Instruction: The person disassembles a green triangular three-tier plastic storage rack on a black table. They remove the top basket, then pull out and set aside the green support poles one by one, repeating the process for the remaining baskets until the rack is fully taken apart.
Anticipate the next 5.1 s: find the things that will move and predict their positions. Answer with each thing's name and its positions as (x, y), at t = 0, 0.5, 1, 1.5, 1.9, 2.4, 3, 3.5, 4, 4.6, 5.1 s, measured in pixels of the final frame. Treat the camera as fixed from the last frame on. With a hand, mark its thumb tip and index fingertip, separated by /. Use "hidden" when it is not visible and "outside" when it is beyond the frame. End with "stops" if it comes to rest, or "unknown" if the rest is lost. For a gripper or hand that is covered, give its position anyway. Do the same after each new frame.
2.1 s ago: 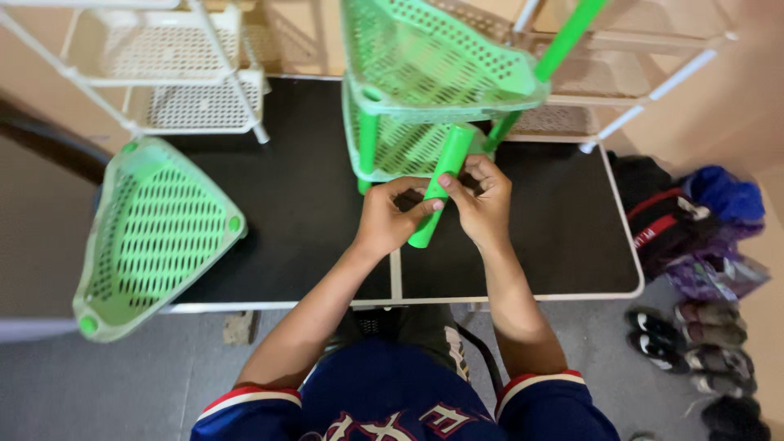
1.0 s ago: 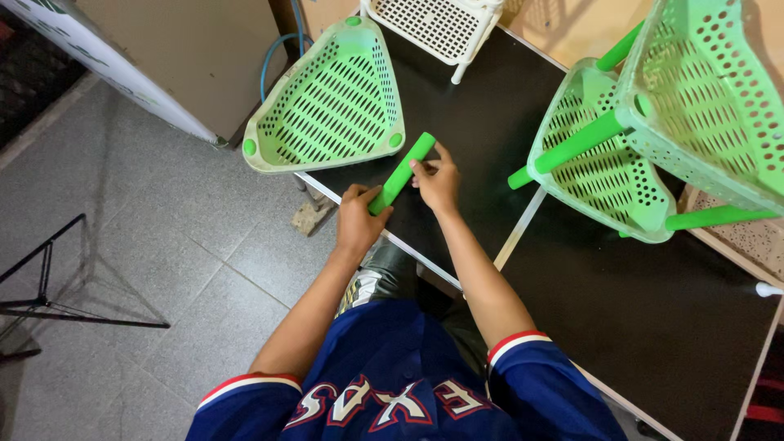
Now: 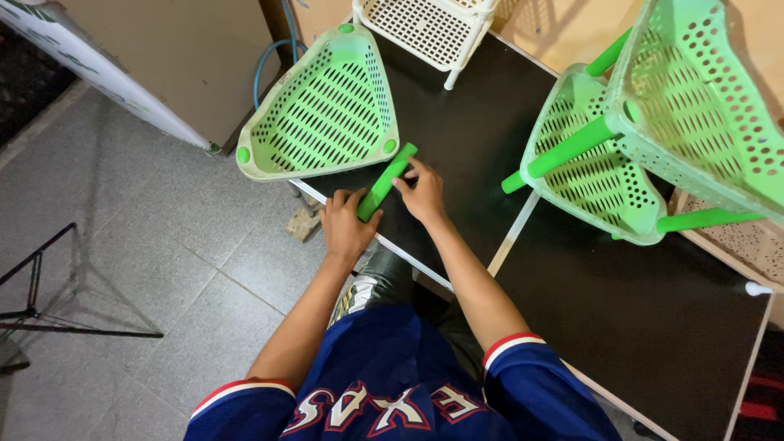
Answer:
green triangular basket rack: (649, 141) (649, 141) (649, 141) (649, 141) (649, 149) (643, 148) (612, 146) (610, 142) (626, 116) (623, 111) (640, 105)
left hand: (378, 214)/(365, 191) (433, 199)/(428, 191) (541, 224)/(542, 215) (678, 174)/(687, 159) (672, 197)/(678, 183) (689, 234)/(736, 160) (642, 195)/(643, 109) (639, 183)/(675, 98) (665, 206)/outside (691, 199)/outside (694, 174)/outside
right hand: (395, 180)/(408, 156) (454, 183)/(461, 169) (609, 228)/(621, 221) outside outside outside (706, 132)/outside outside outside outside outside

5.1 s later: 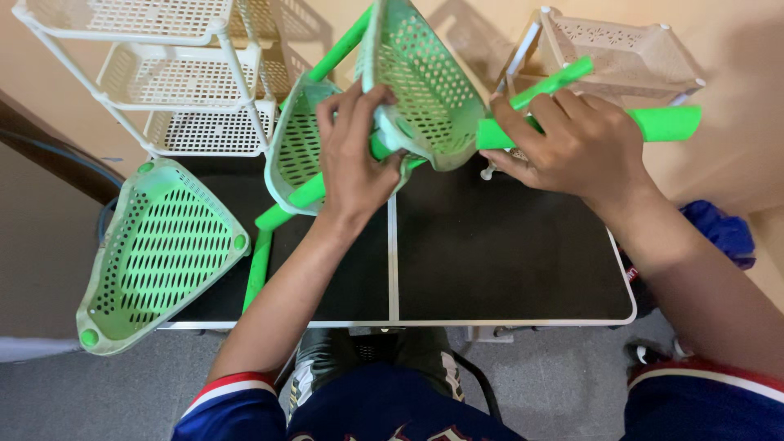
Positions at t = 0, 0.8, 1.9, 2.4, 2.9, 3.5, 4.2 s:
green plastic pole: (588, 127) (489, 181) (453, 192) (434, 186) (295, 217) (249, 247) (268, 278)
green plastic pole: (551, 83) (487, 39) (475, 19) stops
green triangular basket rack: (374, 116) (391, 127) (395, 132) stops
left hand: (398, 153)/(387, 90) (400, 170)/(368, 153) (393, 188)/(373, 169) (434, 209)/(424, 174) (294, 243)/(275, 215) (248, 298)/(216, 272) (259, 313)/(260, 302)
right hand: (489, 143)/(501, 97) (481, 159)/(489, 133) (458, 171)/(464, 164) (435, 168)/(441, 156) (275, 202)/(279, 185) (242, 250)/(243, 237) (267, 279)/(273, 249)

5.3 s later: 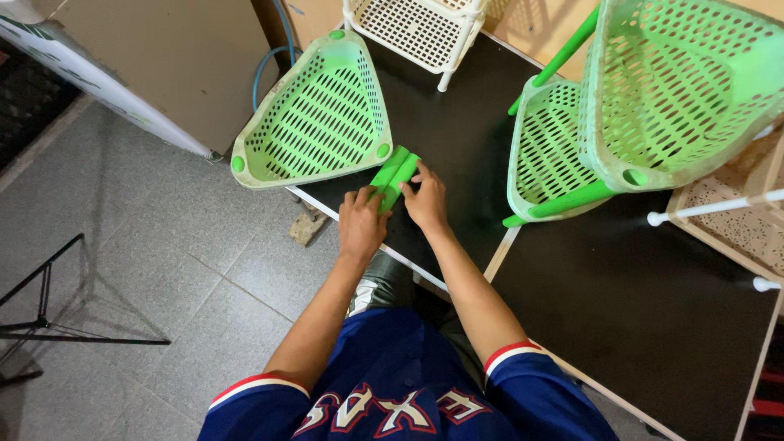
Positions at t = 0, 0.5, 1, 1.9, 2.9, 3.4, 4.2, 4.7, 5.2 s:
green triangular basket rack: (627, 125) (627, 125) (627, 125) (626, 129) (600, 148) (603, 133) (695, 178) (678, 206) (675, 151)
left hand: (388, 216)/(383, 196) (389, 209)/(383, 191) (460, 191)/(458, 177) (615, 231)/(599, 179) (544, 176)/(548, 142) (523, 93)/(531, 48) (735, 264)/(732, 145) (751, 273)/(778, 178) (714, 305)/outside
right hand: (401, 185)/(417, 161) (404, 182)/(412, 161) (477, 192)/(484, 178) (700, 204)/(738, 163) outside outside outside outside (772, 298)/outside

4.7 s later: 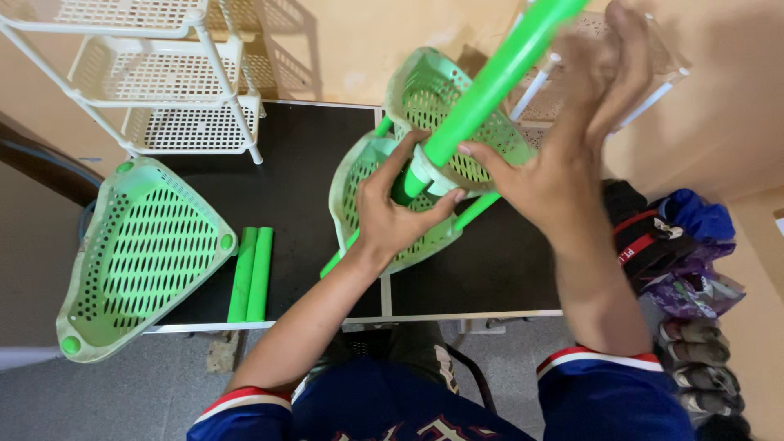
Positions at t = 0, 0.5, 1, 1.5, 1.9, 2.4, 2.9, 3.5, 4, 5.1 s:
green plastic pole: (505, 71) (581, 171) (595, 170) (626, 167) (540, 188) (498, 190) (488, 193) (456, 186) (321, 203) (247, 280)
green triangular basket rack: (429, 165) (394, 133) (399, 140) (400, 117) (394, 106) (389, 102) (393, 106) (377, 122) stops
left hand: (461, 193)/(424, 128) (466, 226)/(462, 137) (460, 230)/(458, 143) (434, 175)/(386, 107) (410, 150)/(346, 107) (420, 148)/(369, 117) (418, 169)/(396, 133) (450, 216)/(441, 183) (335, 225)/(324, 214) (267, 309)/(252, 295)
right hand: (458, 142)/(555, 42) (477, 203)/(473, 163) (491, 200)/(473, 154) (538, 173)/(537, 126) (521, 179)/(533, 130) (480, 196)/(494, 166) (473, 193)/(487, 161) (448, 180)/(465, 147) (324, 197)/(328, 160) (260, 275)/(270, 236)

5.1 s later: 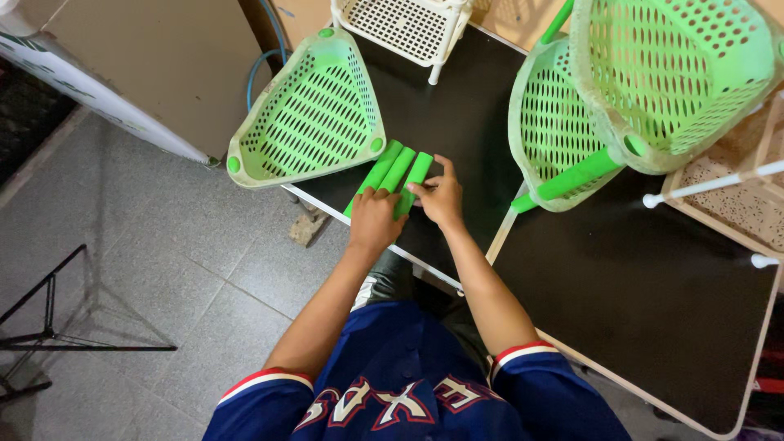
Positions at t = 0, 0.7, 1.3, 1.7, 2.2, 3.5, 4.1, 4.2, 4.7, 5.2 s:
green plastic pole: (412, 186) (402, 191) (403, 190) (419, 184) (559, 225) stops
green triangular basket rack: (625, 104) (625, 104) (625, 104) (625, 104) (625, 104) (622, 147) (624, 146) (623, 147) (602, 197) (610, 210)
left hand: (405, 219)/(399, 200) (392, 211)/(386, 199) (390, 209)/(385, 200) (407, 197)/(401, 178) (532, 203)/(535, 179) (708, 202)/(714, 151) (707, 211)/(723, 141) (692, 211)/(698, 152) (544, 88)/(549, 64) (543, 81)/(550, 78)
right hand: (409, 186)/(434, 156) (408, 188)/(422, 164) (409, 186)/(422, 164) (420, 182)/(431, 164) (554, 203)/(564, 189) (755, 183)/(771, 154) (781, 181)/outside outside outside outside

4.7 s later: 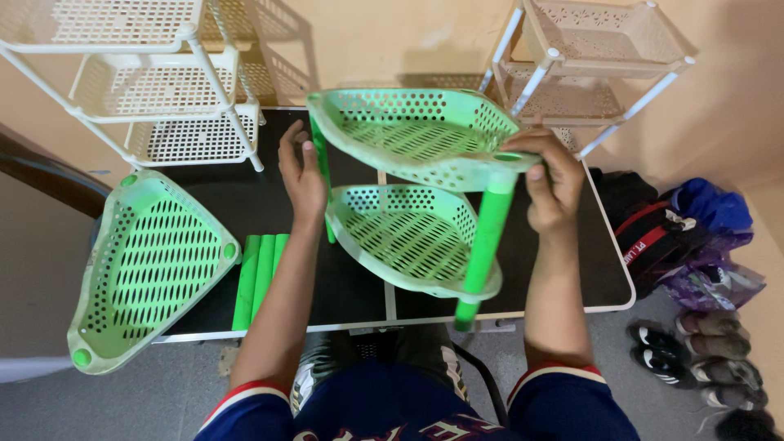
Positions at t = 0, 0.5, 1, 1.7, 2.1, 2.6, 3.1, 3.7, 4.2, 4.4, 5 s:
green triangular basket rack: (414, 190) (426, 196) (392, 149) (406, 155) (405, 155) (410, 170) (407, 169) (418, 187) (420, 189) (414, 174) (377, 152)
left hand: (309, 141)/(302, 123) (300, 140)/(306, 134) (327, 166)/(304, 151) (399, 188)/(378, 167) (396, 190)/(372, 153) (410, 205)/(367, 170) (413, 208)/(364, 173) (325, 169)/(307, 149) (310, 154)/(317, 139) (320, 150)/(312, 128) (407, 181)/(387, 148)
right hand: (533, 168)/(509, 150) (583, 163)/(551, 141) (546, 130)/(542, 101) (416, 170)/(390, 140) (411, 160)/(386, 135) (411, 154)/(398, 132) (390, 191)/(444, 117) (454, 187)/(504, 139) (512, 187)/(564, 140) (528, 173)/(567, 125) (427, 170)/(424, 132)

